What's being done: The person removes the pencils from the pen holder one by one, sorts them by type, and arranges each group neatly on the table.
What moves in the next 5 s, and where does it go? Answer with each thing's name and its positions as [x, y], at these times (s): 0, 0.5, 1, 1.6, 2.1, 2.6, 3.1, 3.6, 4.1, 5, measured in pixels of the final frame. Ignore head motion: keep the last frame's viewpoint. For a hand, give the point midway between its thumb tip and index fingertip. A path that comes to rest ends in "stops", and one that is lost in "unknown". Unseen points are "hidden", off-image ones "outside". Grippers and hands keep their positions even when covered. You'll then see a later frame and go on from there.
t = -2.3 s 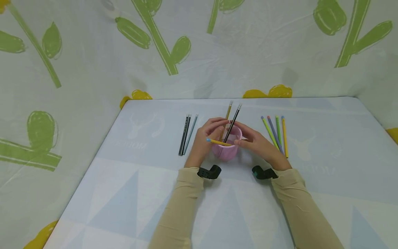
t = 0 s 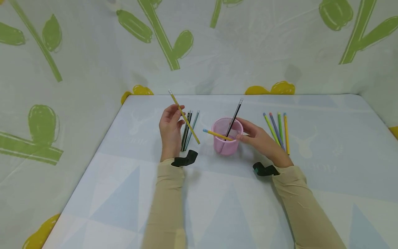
gold pencil with white eraser: [185, 118] [181, 121] [179, 122] [183, 126] [185, 126] [186, 127] [185, 125] [184, 125] [187, 126] [188, 126]
left hand: [177, 107] [179, 110] [179, 113] [183, 119] [183, 121] [186, 125] [186, 125] [185, 125] stops

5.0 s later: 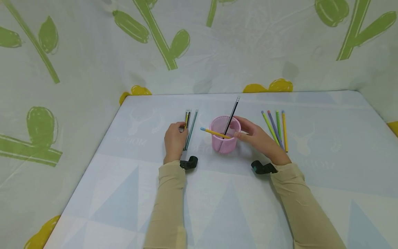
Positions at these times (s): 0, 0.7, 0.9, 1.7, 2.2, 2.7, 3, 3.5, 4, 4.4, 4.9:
gold pencil with white eraser: [186, 125] [186, 125] [186, 125] [186, 126] [186, 126] [186, 126] [187, 126] [186, 130] stops

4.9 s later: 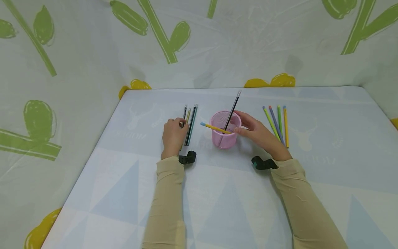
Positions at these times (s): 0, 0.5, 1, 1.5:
left hand: [185, 123] [198, 115] [214, 113] [217, 114]

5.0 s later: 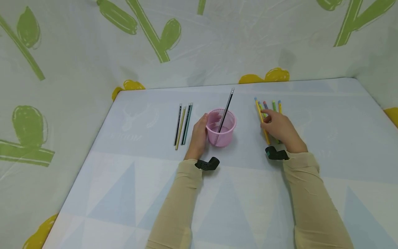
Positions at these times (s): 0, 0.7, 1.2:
right hand: [261, 117] [260, 115] [252, 111]

